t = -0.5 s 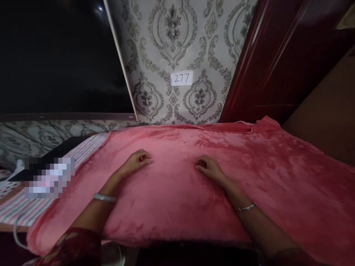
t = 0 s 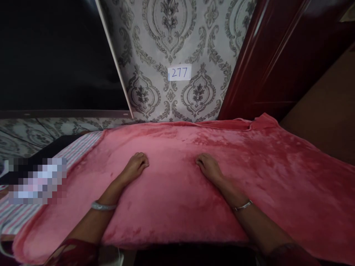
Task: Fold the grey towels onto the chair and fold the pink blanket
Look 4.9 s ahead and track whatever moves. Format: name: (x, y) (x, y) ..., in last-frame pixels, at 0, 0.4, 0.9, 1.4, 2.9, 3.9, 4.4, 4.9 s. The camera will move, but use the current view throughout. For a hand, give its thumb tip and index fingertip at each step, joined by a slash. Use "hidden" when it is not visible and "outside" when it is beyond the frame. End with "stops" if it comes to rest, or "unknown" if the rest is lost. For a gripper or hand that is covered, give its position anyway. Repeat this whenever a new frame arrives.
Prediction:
left hand: (148, 163)/(146, 166) (145, 159)/(145, 163) (144, 160)/(144, 163) (141, 160)/(143, 162) (131, 171)/(127, 171) (126, 158)/(124, 166) (129, 159)/(127, 167) (122, 184)/(121, 181)
right hand: (198, 161)/(197, 165) (201, 157)/(199, 161) (201, 158)/(200, 161) (191, 165)/(190, 158) (198, 160)/(197, 161) (199, 160)/(196, 163) (195, 167)/(195, 171) (196, 167)/(196, 169)

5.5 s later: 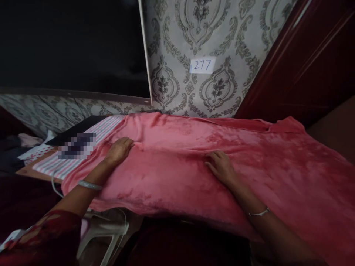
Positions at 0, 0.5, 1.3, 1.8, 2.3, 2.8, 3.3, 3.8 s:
pink fleece blanket: (211, 168) (205, 169) (199, 170) (202, 168) (202, 169) (200, 166) (200, 167) (203, 168)
left hand: (132, 144)/(132, 147) (135, 150)/(135, 147) (124, 151)/(127, 151) (112, 149)/(117, 145) (96, 142)/(97, 138) (108, 149)/(110, 150) (114, 152)/(116, 153) (108, 144)/(113, 143)
right hand: (207, 161)/(205, 158) (208, 161)/(207, 161) (212, 163)/(212, 162) unknown

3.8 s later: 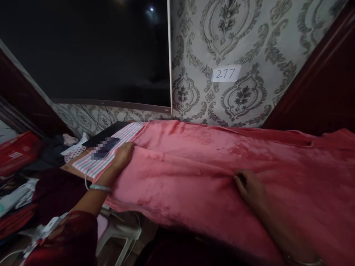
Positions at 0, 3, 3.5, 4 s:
pink fleece blanket: (227, 183) (241, 191) (279, 143) (235, 188)
right hand: (235, 176)/(233, 176) (322, 153)/(315, 150) unknown

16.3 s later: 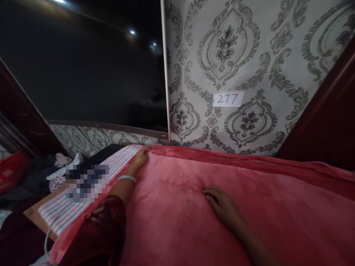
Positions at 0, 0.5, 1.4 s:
right hand: (208, 195)/(201, 196) (207, 195)/(201, 196) (222, 168)/(221, 161)

